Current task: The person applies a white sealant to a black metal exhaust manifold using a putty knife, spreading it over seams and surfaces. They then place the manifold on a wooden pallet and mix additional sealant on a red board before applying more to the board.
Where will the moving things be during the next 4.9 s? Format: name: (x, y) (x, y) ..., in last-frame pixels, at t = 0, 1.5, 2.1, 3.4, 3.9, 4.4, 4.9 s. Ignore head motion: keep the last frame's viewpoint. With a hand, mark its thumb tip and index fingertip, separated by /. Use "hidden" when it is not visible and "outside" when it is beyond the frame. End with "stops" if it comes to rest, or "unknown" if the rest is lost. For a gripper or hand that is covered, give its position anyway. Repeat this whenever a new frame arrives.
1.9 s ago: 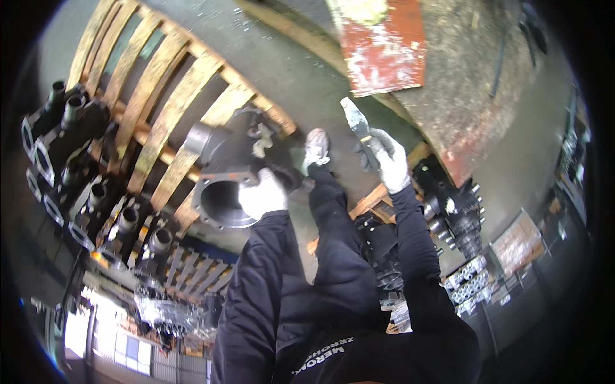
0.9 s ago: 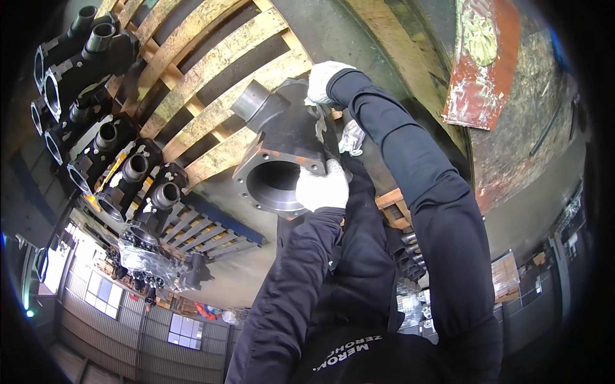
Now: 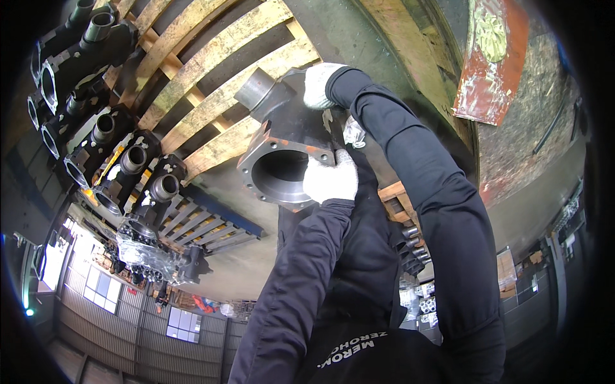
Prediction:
black metal manifold: (291, 130) (294, 121) (266, 161) (253, 162) stops
putty knife: hidden hidden (350, 78) (276, 118) (266, 119) (277, 115) (275, 116)
left hand: (338, 148)/(322, 150) (352, 107)/(335, 114) (307, 166)/(309, 174) (233, 211)/(226, 200) (228, 214)/(223, 202) stops
right hand: (309, 97)/(319, 94) (383, 113)/(390, 88) (359, 93)/(359, 74) (279, 116)/(267, 115) (269, 116)/(256, 117) (283, 117)/(267, 115) (280, 118)/(267, 116)

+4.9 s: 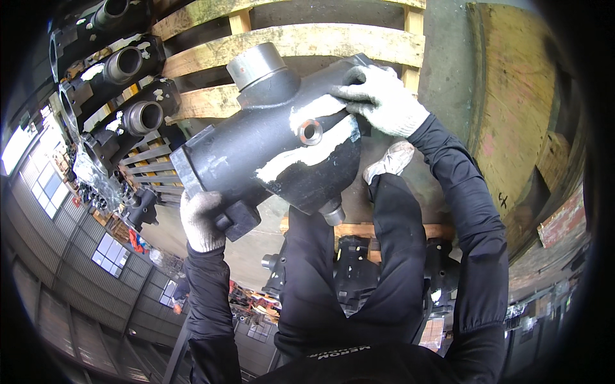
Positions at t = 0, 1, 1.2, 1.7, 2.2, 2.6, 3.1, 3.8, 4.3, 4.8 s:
black metal manifold: (278, 142) (279, 143) (280, 143) (281, 143) (284, 142) (287, 141) (288, 140) stops
putty knife: (344, 100) (328, 97) (329, 96) (359, 106) (368, 108) (358, 119) (332, 164) (326, 173) (325, 169) (318, 165)
left hand: (209, 198)/(208, 178) (216, 201)/(215, 178) (215, 202)/(212, 178) (217, 201)/(214, 178) (218, 199)/(213, 182) (227, 200)/(221, 185) (260, 207)/(256, 190) (264, 209)/(260, 192) stops
right hand: (349, 106)/(333, 94) (334, 99)/(315, 90) (337, 95)/(315, 88) (364, 111)/(346, 97) (373, 116)/(357, 99) (367, 142)/(362, 105) (333, 185)/(336, 159) (321, 200)/(328, 178) (321, 192)/(329, 168) (317, 188)/(321, 163)

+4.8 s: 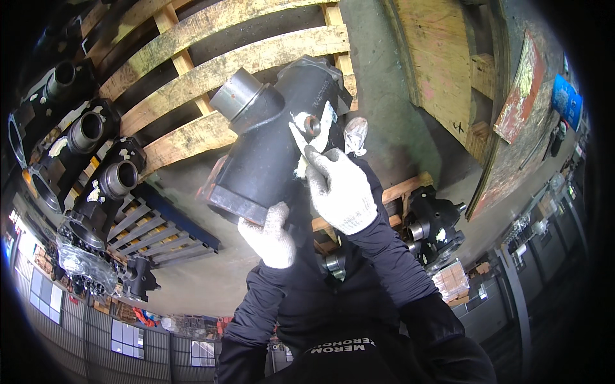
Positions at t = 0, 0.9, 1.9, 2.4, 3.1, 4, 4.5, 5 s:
black metal manifold: (278, 140) (279, 141) (281, 141) (279, 144) (289, 150) (304, 151) (294, 154) (294, 153)
putty knife: (307, 153) (301, 143) (319, 127) (322, 96) (363, 114) (382, 154) (321, 177) (333, 176)
left hand: (280, 208)/(268, 194) (282, 207)/(270, 193) (282, 208)/(267, 197) (275, 209)/(264, 199) (305, 211)/(287, 198) (349, 208)/(328, 202) (334, 220)/(303, 202) (333, 214)/(305, 201)
right hand: (314, 171)/(310, 150) (305, 161)/(303, 141) (325, 141)/(323, 123) (335, 100)/(316, 94) (371, 129)/(367, 112) (387, 168)/(382, 156) (340, 188)/(319, 176) (338, 181)/(338, 184)

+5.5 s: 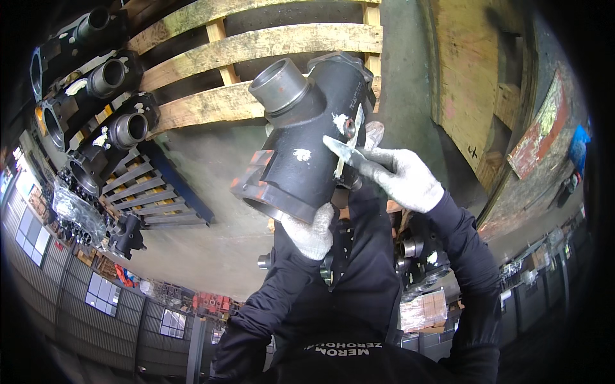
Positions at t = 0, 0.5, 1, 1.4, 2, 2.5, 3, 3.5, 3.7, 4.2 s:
black metal manifold: (307, 137) (308, 137) (310, 135) (311, 133) (309, 134) (310, 134) (310, 135) (315, 132) (320, 134) (330, 133)
putty knife: (357, 159) (327, 177) (337, 145) (336, 148) (334, 174) (331, 167) (351, 149) (339, 148) (355, 172) (503, 185)
left hand: (326, 205)/(309, 184) (333, 205)/(313, 184) (333, 202)/(312, 184) (335, 201)/(314, 182) (334, 206)/(305, 181) (333, 201)/(308, 180) (330, 204)/(300, 182) (328, 203)/(309, 188) (317, 200)/(307, 187) (303, 183)/(291, 170)
right hand: (362, 164)/(356, 157) (349, 189)/(321, 170) (352, 158)/(329, 137) (356, 161)/(330, 142) (351, 192)/(327, 169) (353, 179)/(326, 166) (364, 161)/(340, 138) (351, 166)/(335, 149) (366, 184)/(355, 166) (505, 187)/(497, 186)

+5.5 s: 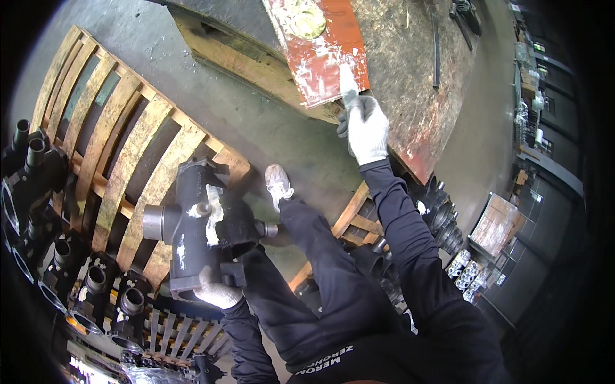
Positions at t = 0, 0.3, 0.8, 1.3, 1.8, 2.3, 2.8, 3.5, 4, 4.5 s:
black metal manifold: (207, 228) (206, 227) (206, 227) (205, 225) (203, 226) (195, 232) (198, 239) (198, 244) stops
putty knife: (350, 95) (358, 88) (349, 83) (342, 80) (319, 100) (229, 195) (205, 236) (204, 245) (202, 244) (208, 250)
left hand: (205, 268)/(202, 263) (202, 266)/(199, 263) (204, 267)/(199, 265) (204, 265)/(197, 259) (206, 264)/(200, 260) (215, 262)/(205, 258) (236, 268)/(224, 265) (238, 278)/(226, 271) (242, 278)/(228, 272) (234, 277)/(222, 271)
right hand: (350, 102)/(347, 107) (357, 88)/(360, 99) (349, 83)/(356, 94) (342, 77)/(355, 84) (322, 100)/(335, 103) (236, 202)/(231, 193) (214, 238)/(206, 233) (214, 243)/(202, 242) (214, 244)/(198, 241) (221, 249)/(203, 250)

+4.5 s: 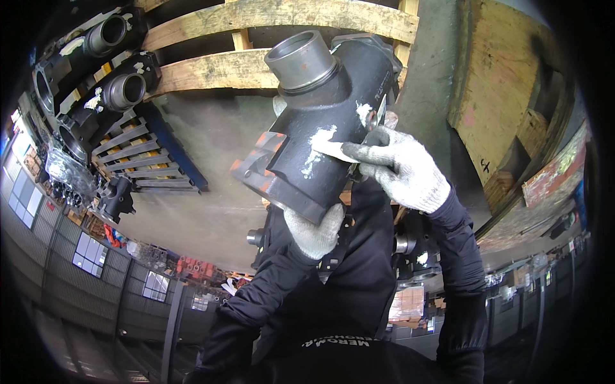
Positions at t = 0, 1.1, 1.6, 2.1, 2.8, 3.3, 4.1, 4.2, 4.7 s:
black metal manifold: (322, 123) (323, 124) (322, 125) (322, 123) (322, 123) (324, 123) (329, 126) (332, 129) (339, 136)
putty knife: (348, 153) (354, 180) (338, 185) (339, 176) (355, 138) (341, 163) (413, 134) (411, 138) (419, 136)
left hand: (338, 205)/(319, 178) (341, 204)/(326, 177) (340, 205)/(330, 180) (344, 205)/(330, 180) (345, 203)/(326, 177) (345, 208)/(322, 177) (263, 172)/(272, 145) (267, 180)/(273, 152) (298, 194)/(302, 167)
right hand: (364, 170)/(345, 148) (373, 192)/(345, 172) (362, 197)/(332, 184) (356, 186)/(332, 173) (364, 154)/(356, 129) (355, 181)/(337, 157) (408, 148)/(411, 130) (406, 150)/(409, 134) (413, 147)/(417, 131)

